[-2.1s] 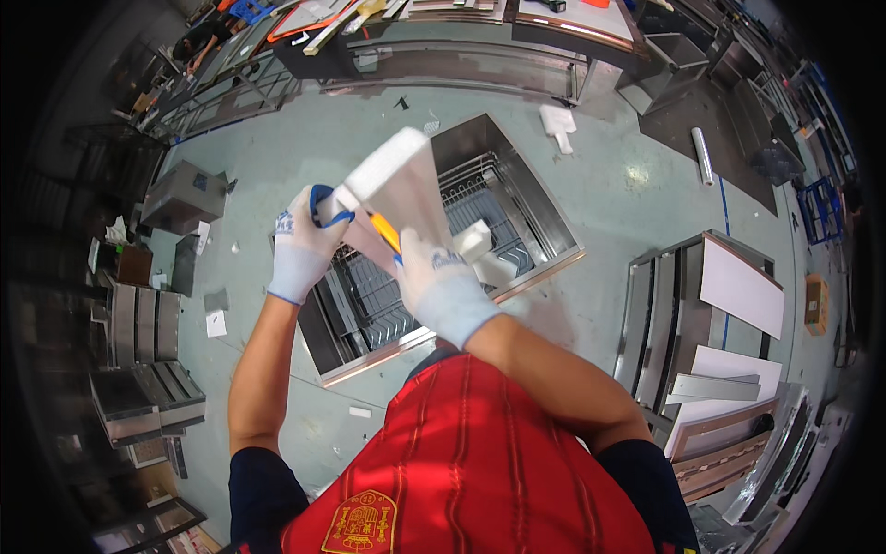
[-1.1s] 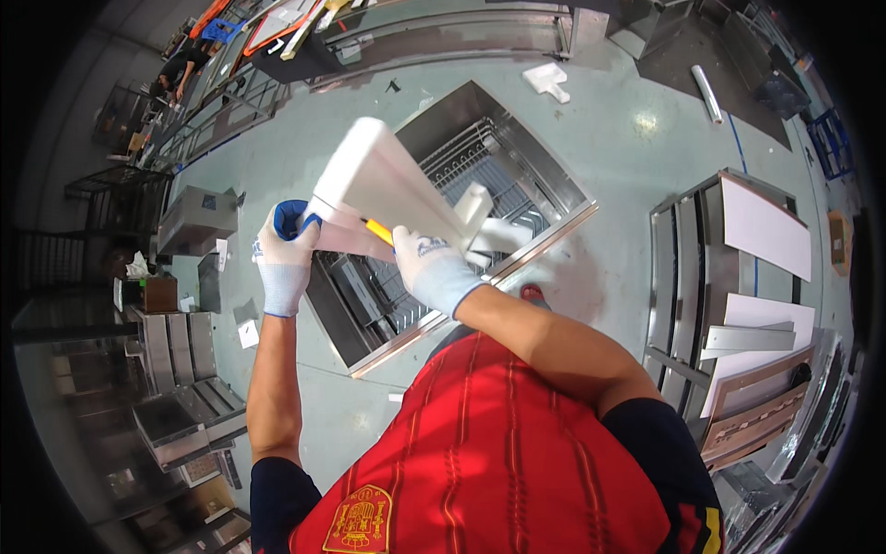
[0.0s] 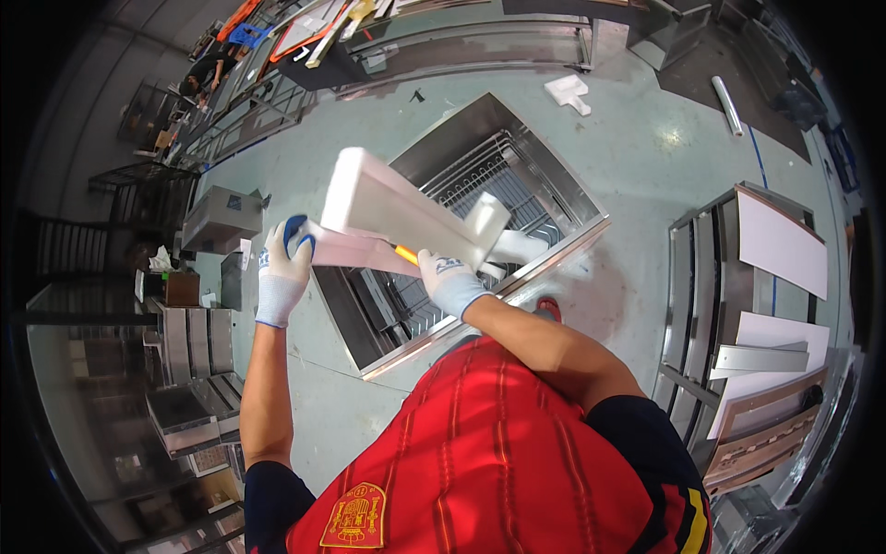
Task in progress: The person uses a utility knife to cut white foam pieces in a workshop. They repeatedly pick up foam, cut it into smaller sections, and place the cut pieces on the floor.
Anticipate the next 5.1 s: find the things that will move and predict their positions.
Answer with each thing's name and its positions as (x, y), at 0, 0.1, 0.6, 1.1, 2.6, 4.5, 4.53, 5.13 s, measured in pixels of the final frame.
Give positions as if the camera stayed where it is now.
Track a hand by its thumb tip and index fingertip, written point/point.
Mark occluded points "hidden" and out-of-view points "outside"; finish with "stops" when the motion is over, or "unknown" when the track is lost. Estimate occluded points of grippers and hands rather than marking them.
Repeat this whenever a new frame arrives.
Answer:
yellow utility knife: (406, 253) (400, 253) (421, 231) (393, 226) (391, 236) (364, 332) (370, 337) (486, 447)
large white foam piece: (401, 217) (402, 217) (399, 230) (416, 239) (419, 228) (389, 267) stops
small white foam section: hidden hidden hidden hidden hidden (391, 375) (395, 380) (536, 439)
left hand: (304, 236)/(299, 221) (309, 212)/(293, 190) (324, 193)/(315, 173) (344, 220)/(328, 197) (351, 234)/(341, 219) (377, 373)/(375, 367) (380, 382)/(378, 378) (531, 450)/(534, 451)
right hand: (429, 269)/(430, 264) (421, 269)/(422, 263) (429, 263)/(430, 268) (397, 246)/(400, 261) (402, 263)/(410, 262) (384, 349)/(373, 337) (391, 353)/(377, 341) (506, 441)/(493, 442)

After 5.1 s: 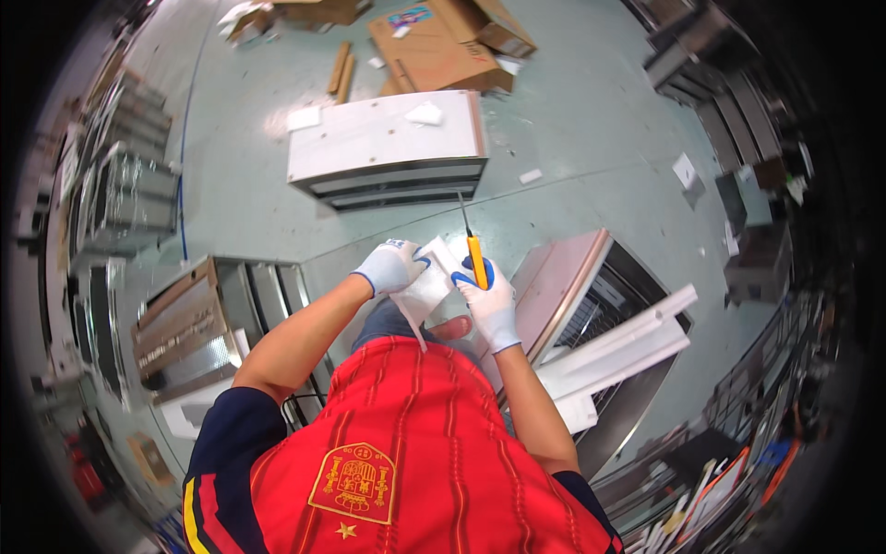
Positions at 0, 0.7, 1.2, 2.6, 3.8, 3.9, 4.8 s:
yellow utility knife: (475, 253) (341, 265) (345, 289) (430, 284) (356, 172) (364, 170) (349, 191)
small white foam section: (428, 281) (332, 276) (327, 276) (382, 297) (321, 190) (322, 191) (301, 201)
left hand: (424, 265)/(417, 255) (326, 255)/(321, 245) (322, 259)/(319, 252) (349, 285)/(361, 276) (313, 194)/(306, 192) (316, 191)/(311, 192) (291, 209)/(294, 196)
right hand: (460, 274)/(470, 260) (343, 286)/(358, 286) (344, 306)/(359, 309) (399, 301)/(402, 300) (346, 183)/(350, 184) (355, 181)/(358, 184) (335, 203)/(346, 199)

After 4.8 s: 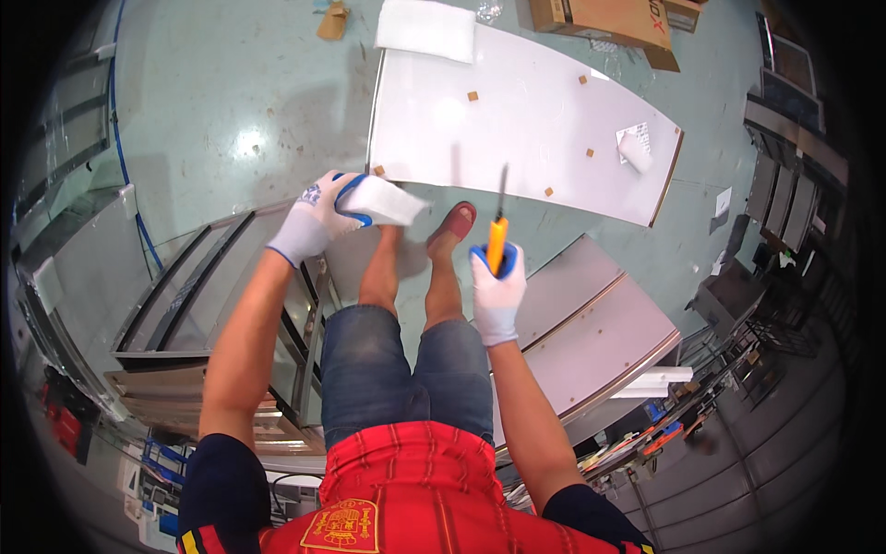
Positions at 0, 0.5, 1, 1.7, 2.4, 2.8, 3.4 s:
yellow utility knife: (497, 237) (428, 203) (458, 205) (436, 149) (442, 189) (482, 231) (470, 272)
small white foam section: (383, 202) (386, 168) (386, 163) (383, 167) (389, 155) (396, 161) (399, 157)
left hand: (364, 218)/(363, 182) (370, 168)/(345, 123) (374, 165)/(346, 168) (389, 179)/(364, 168) (376, 171)/(348, 147) (399, 168)/(353, 143) (408, 144)/(361, 124)
right hand: (472, 254)/(487, 245) (400, 196)/(402, 192) (430, 212)/(440, 200) (422, 175)/(436, 147) (410, 195)/(429, 185) (452, 236)/(464, 222) (445, 278)/(455, 263)

